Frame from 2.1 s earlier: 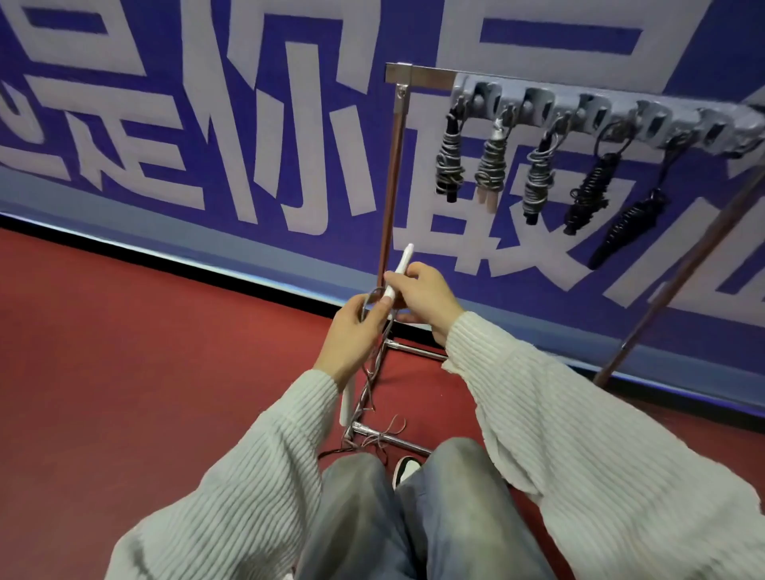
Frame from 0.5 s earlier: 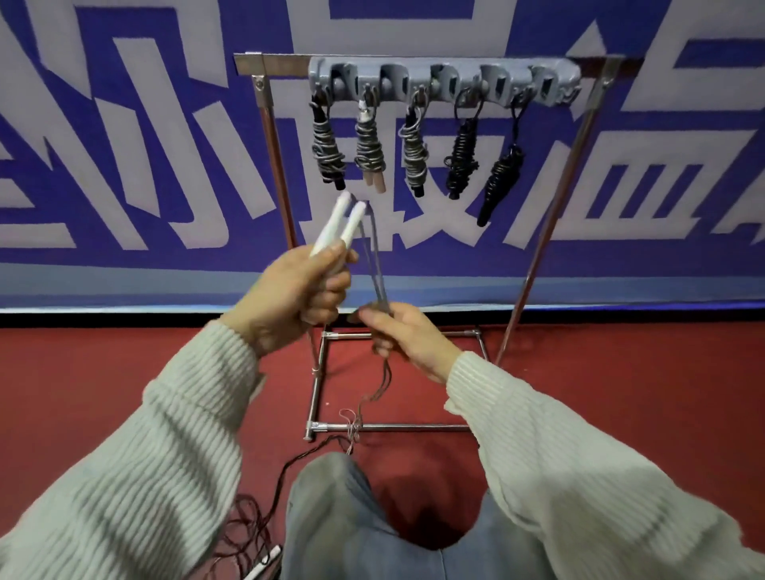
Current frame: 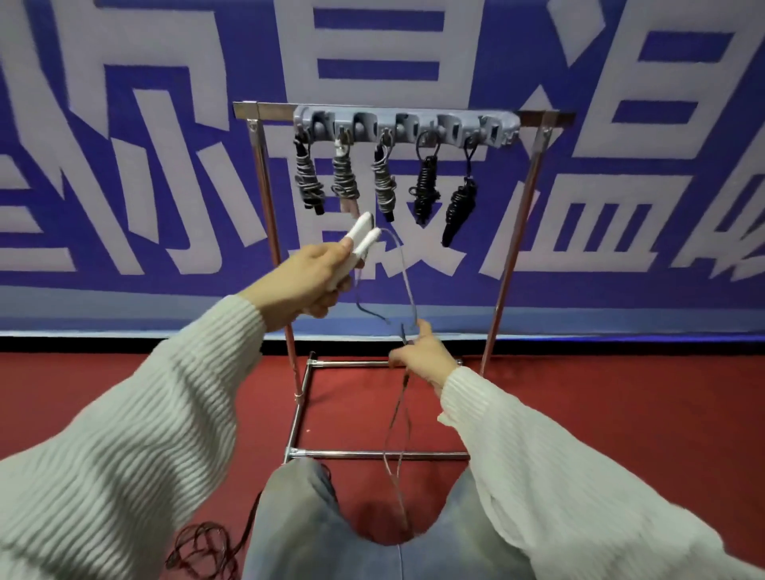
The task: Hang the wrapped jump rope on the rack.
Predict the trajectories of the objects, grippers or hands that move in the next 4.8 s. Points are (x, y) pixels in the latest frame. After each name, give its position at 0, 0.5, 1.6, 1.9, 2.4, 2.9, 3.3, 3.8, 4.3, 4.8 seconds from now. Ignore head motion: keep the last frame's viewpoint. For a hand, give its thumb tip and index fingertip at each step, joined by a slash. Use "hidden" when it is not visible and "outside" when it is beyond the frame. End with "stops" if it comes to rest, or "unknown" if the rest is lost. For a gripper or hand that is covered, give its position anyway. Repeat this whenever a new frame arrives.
gray jump rope with white handles: (353, 245) (359, 245) (421, 395) (375, 316) (425, 397) (418, 409) (406, 357) (405, 356) (400, 340) (371, 321)
left hand: (350, 236)/(361, 266) (354, 234)/(374, 251) (420, 395)/(398, 420) (372, 313)/(356, 349) (420, 401)/(403, 432) (405, 405)/(394, 416) (393, 360)/(384, 372) (406, 399)/(410, 391) (398, 372)/(402, 373) (369, 334)/(375, 351)
right hand: (385, 360)/(417, 319) (405, 306)/(398, 315) (398, 345)/(405, 362) (393, 365)/(402, 406) (395, 378)/(420, 394) (403, 392)/(413, 392) (402, 370)/(397, 398) (412, 347)/(404, 365) (405, 348)/(386, 358) (428, 360)/(428, 384)

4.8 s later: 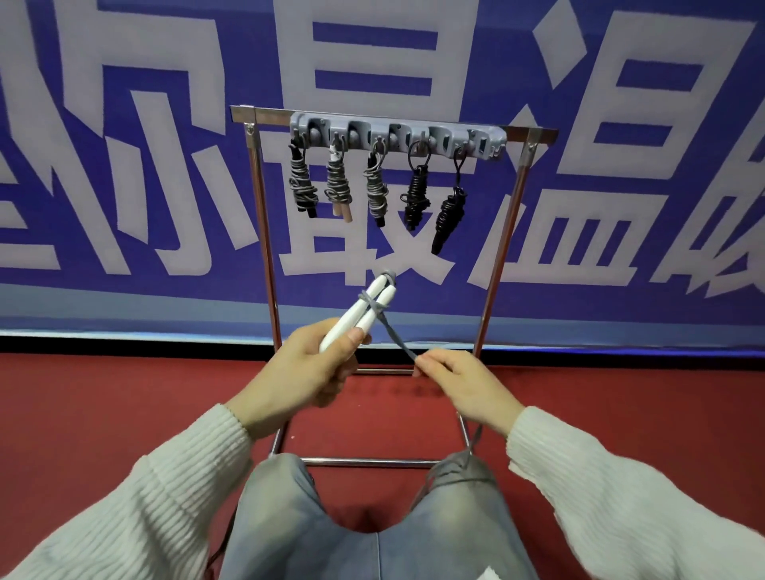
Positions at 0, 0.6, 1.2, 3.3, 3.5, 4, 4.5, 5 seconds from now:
gray jump rope with white handles: (360, 317) (407, 428) (406, 420) (386, 382) (367, 349) (429, 417) (380, 366) (394, 368)
left hand: (358, 327)/(363, 344) (398, 440)/(398, 437) (398, 434)/(390, 437) (374, 393)/(378, 420) (366, 358)/(360, 374) (417, 426)/(399, 437) (373, 374)/(364, 380) (377, 380)/(373, 399)
right hand: (414, 357)/(414, 380) (406, 357)/(400, 362) (394, 373)/(406, 382) (398, 407)/(386, 405) (391, 409)/(384, 435) (387, 366)/(405, 378) (398, 407)/(404, 406) (390, 383)/(397, 403)

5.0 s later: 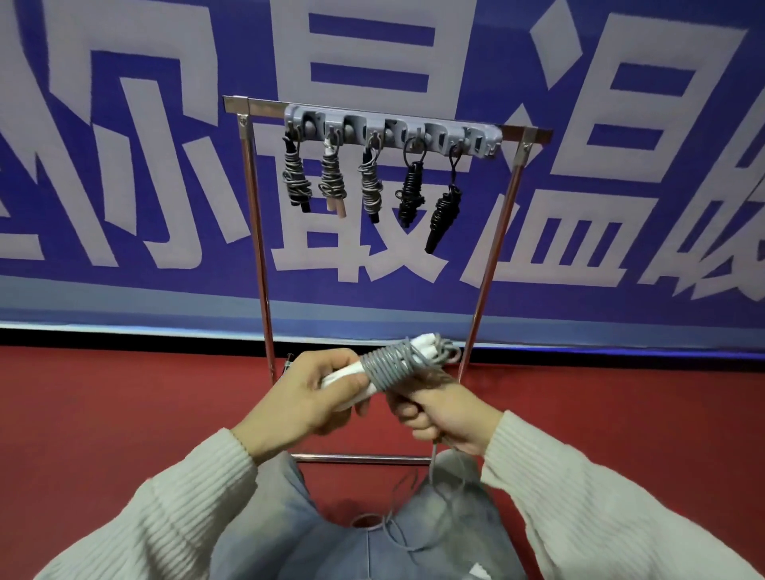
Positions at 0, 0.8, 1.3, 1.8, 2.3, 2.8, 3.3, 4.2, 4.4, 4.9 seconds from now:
gray jump rope with white handles: (386, 365) (419, 419) (368, 359) (371, 357) (375, 356) (408, 411) (385, 369) (392, 410) (361, 341) (362, 341)
left hand: (369, 376)/(365, 395) (390, 412)/(381, 426) (353, 356)/(349, 370) (342, 360)/(356, 376) (356, 347)/(359, 376) (392, 394)/(385, 396) (357, 353)/(366, 363) (368, 370)/(374, 401) (334, 331)/(362, 350) (355, 350)/(370, 354)
right hand: (382, 380)/(388, 400) (393, 385)/(391, 383) (383, 413)/(379, 432) (379, 411)/(378, 430) (370, 414)/(370, 434) (391, 390)/(391, 383) (383, 395)/(382, 421) (373, 400)/(389, 413) (366, 383)/(366, 404) (379, 362)/(385, 380)

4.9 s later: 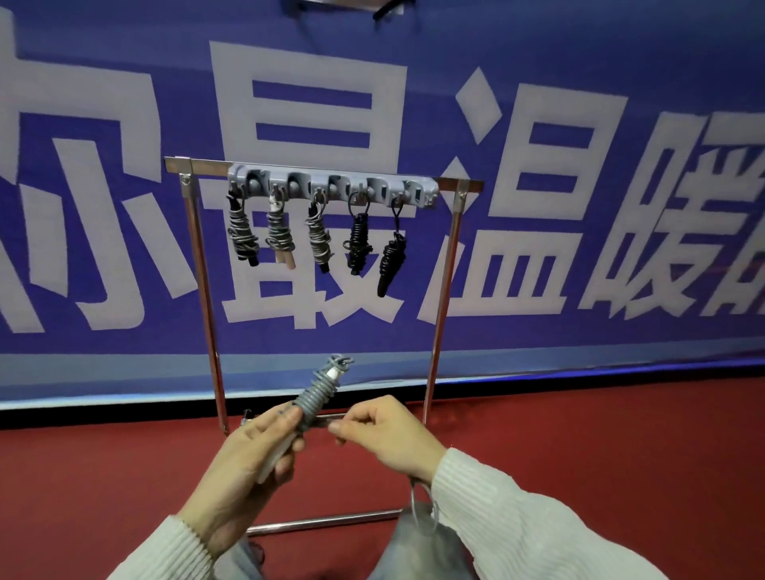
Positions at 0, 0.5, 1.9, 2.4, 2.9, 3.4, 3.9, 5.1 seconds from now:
gray jump rope with white handles: (311, 401) (287, 416) (368, 522) (317, 419) (277, 417) (236, 405) (257, 392) (349, 478)
left hand: (303, 413)/(319, 414) (294, 429)/(297, 429) (340, 509)/(353, 515) (312, 421)/(309, 435) (274, 404)/(290, 415) (227, 390)/(256, 395) (264, 386)/(268, 398) (357, 490)/(361, 464)
right hand: (330, 421)/(337, 440) (316, 419)/(321, 440) (336, 426)/(338, 427) (326, 475)/(327, 496) (362, 461)/(360, 469) (368, 433)/(373, 452) (379, 428)/(418, 451) (368, 480)/(379, 481)

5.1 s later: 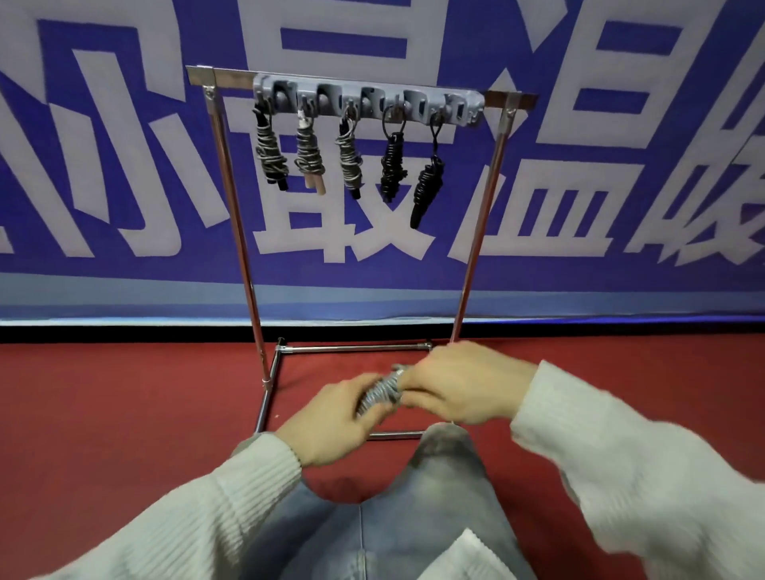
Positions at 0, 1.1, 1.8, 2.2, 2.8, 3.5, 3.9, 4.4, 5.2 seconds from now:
gray jump rope with white handles: (380, 393) (352, 365) (351, 381) (348, 390) (356, 399) (367, 388) stops
left hand: (388, 404)/(391, 383) (351, 372)/(355, 345) (344, 347)/(359, 324) (351, 363)/(350, 356) (362, 366)/(362, 364) (362, 364)/(372, 360) (367, 377)/(367, 373) (362, 370)/(357, 356) (373, 387)/(363, 385)
right hand: (400, 395)/(409, 398) (366, 388)/(369, 372) (357, 372)/(352, 359) (366, 368)/(359, 358) (376, 367)/(367, 339) (375, 374)/(373, 363) (375, 380)/(381, 384) (376, 369)/(386, 367) (374, 384)/(367, 385)

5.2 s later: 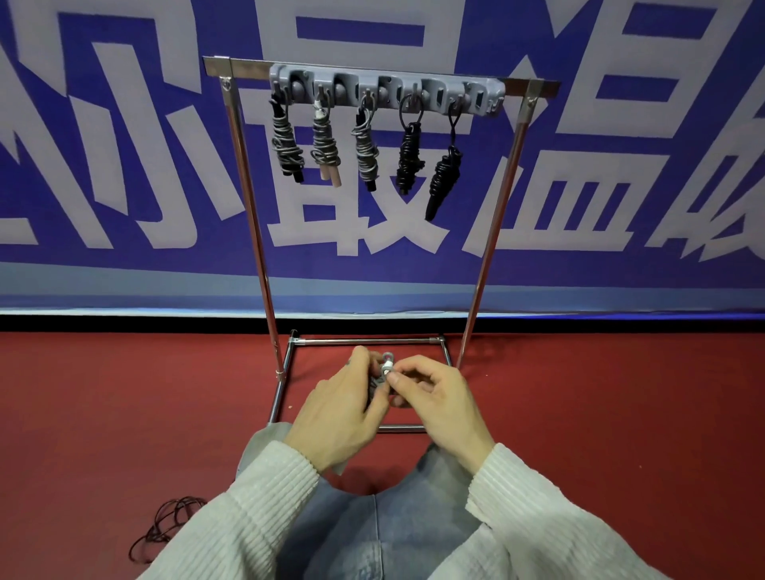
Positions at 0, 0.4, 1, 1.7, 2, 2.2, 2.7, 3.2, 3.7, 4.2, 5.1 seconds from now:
gray jump rope with white handles: (379, 383) (375, 398) (363, 418) (379, 420) (380, 427) (371, 433) (384, 410) (368, 375) (371, 474) (403, 425) (393, 407)
left hand: (391, 380)/(380, 378) (385, 399)/(394, 390) (371, 431)/(372, 378) (382, 425)/(383, 420) (386, 427)/(382, 423) (372, 440)/(376, 433) (409, 410)/(404, 375) (402, 361)/(387, 342) (409, 429)/(417, 423) (416, 391)/(412, 380) (385, 369)/(408, 359)
right hand: (391, 377)/(385, 378) (389, 379)/(387, 389) (379, 403)/(381, 402) (374, 390)/(382, 405) (363, 395)/(378, 413) (363, 408)/(376, 420) (388, 367)/(389, 365) (377, 314)/(378, 316) (359, 379)/(355, 381) (419, 315)/(415, 324) (398, 314)/(394, 316)

